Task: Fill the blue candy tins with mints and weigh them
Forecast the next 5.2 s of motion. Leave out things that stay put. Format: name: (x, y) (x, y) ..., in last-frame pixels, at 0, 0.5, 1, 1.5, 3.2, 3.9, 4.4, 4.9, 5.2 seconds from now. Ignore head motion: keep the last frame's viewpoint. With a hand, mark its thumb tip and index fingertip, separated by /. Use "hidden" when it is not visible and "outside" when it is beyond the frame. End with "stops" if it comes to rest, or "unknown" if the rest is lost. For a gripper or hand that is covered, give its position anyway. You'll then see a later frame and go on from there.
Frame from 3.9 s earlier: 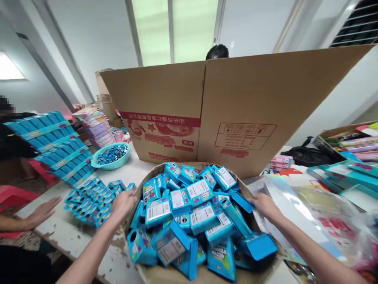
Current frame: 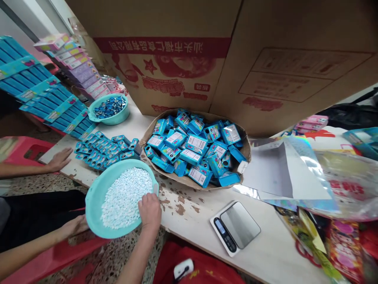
cardboard tray of blue tins: (196, 150) (196, 150) (196, 150) (193, 150) (191, 141) stops
teal basin of white mints: (121, 199) (145, 198) (142, 211) (150, 190) (150, 190) (160, 196) (149, 199) (157, 202) (154, 201)
small digital scale: (236, 227) (236, 227) (236, 227) (236, 227) (236, 227) (236, 227) (235, 224) (229, 210) (232, 211)
left hand: (154, 200)/(154, 200) (174, 207)/(174, 203) (177, 206)/(174, 198) (142, 137)/(133, 135) (143, 134)/(142, 135) unknown

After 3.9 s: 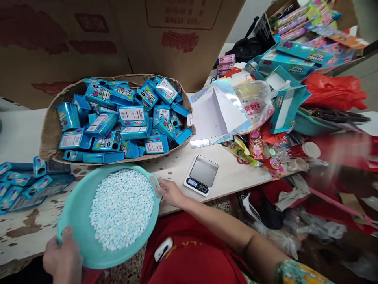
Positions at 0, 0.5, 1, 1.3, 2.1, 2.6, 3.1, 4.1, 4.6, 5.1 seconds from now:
teal basin of white mints: (110, 215) (113, 215) (121, 214) (114, 219) (111, 217) (115, 216) (108, 223) (110, 220) stops
small digital scale: (201, 175) (201, 176) (193, 169) (193, 173) (187, 169) (193, 172) stops
blue candy tin: hidden hidden hidden hidden hidden hidden hidden (196, 158) (189, 214) (161, 229)
right hand: (154, 188)/(151, 188) (215, 172)/(220, 169) (200, 155)/(208, 149) (187, 133)/(190, 123) (174, 158)/(184, 149) (162, 173)/(166, 162) (153, 183)/(156, 170) (215, 159)/(195, 151) (205, 206)/(183, 206) (166, 223)/(160, 213)

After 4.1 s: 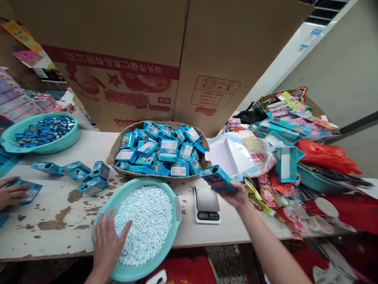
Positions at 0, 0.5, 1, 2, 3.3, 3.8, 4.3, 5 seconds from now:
blue candy tin: (217, 179) (206, 234) (182, 242) (161, 216) (161, 215) (168, 212) (162, 214) (158, 220)
left hand: (127, 221)/(114, 208) (149, 200)/(136, 202) (151, 199)/(148, 200) (149, 189)/(149, 194) (155, 195)/(157, 199) (163, 198)/(160, 192) (143, 204)/(143, 208) (145, 195)/(143, 203)
right hand: (232, 181)/(217, 175) (222, 227)/(202, 226) (188, 235)/(181, 227) (158, 221)/(161, 210) (159, 221)/(160, 211) (166, 219)/(170, 206) (162, 219)/(165, 210) (156, 224)/(158, 215)

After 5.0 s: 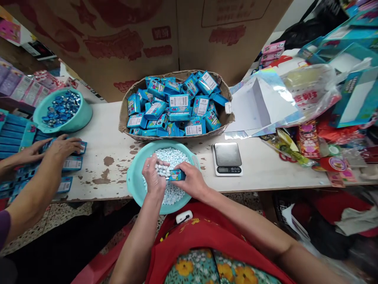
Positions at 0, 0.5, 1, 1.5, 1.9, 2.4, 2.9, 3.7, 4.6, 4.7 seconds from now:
blue candy tin: (175, 175) (176, 174) (177, 172) (179, 167) (183, 165) (236, 149) stops
blue candy tin: hidden hidden hidden hidden hidden hidden (175, 128) (186, 180) (170, 173) (171, 175)
left hand: (157, 155)/(158, 162) (159, 154)/(161, 161) (158, 151)/(161, 162) (153, 147)/(157, 158) (151, 152)/(155, 162) (180, 124)/(182, 110) (170, 126)/(169, 125) (189, 164)/(187, 161) (149, 156)/(152, 159) (152, 155)/(154, 160)
right hand: (174, 179)/(174, 171) (176, 178)/(177, 170) (176, 177)/(176, 169) (180, 172)/(181, 162) (183, 171)/(186, 160) (236, 149)/(241, 145) (231, 160)/(236, 149) (185, 188)/(188, 177) (166, 179)/(168, 171) (167, 179)/(168, 170)

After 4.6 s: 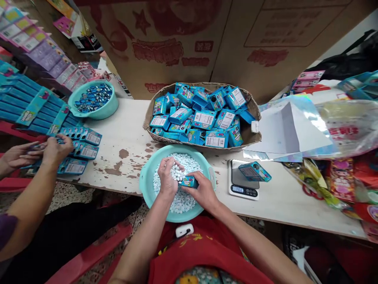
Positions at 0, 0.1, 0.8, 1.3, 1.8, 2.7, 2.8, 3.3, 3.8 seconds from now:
blue candy tin: (188, 181) (189, 183) (198, 184) (198, 181) (200, 181) (194, 179) stops
left hand: (173, 160)/(173, 163) (175, 160)/(176, 165) (180, 160)/(182, 171) (185, 157)/(185, 164) (175, 158)/(178, 162) (176, 162)/(176, 165) (173, 160)/(174, 165) (173, 155)/(175, 162) (181, 157)/(180, 160)
right hand: (183, 187)/(186, 179) (184, 187)/(187, 178) (192, 188)/(195, 178) (193, 186)/(195, 176) (197, 186)/(201, 175) (193, 184)/(196, 176) (190, 184)/(191, 176) stops

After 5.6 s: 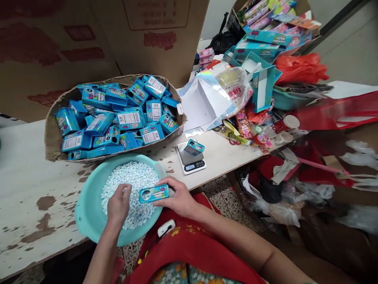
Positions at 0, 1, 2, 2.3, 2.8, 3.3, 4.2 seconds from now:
blue candy tin: (154, 193) (232, 157) (233, 150) (239, 150) (236, 148) stops
left hand: (132, 186)/(133, 187) (193, 143)/(197, 141) (163, 174)/(163, 171) (151, 191)/(146, 188) (141, 184)/(139, 190) (194, 143)/(196, 143) (182, 151)/(181, 152)
right hand: (153, 205)/(158, 187) (234, 159)/(235, 153) (236, 149)/(236, 144) (242, 150)/(241, 144) (238, 147)/(238, 141) stops

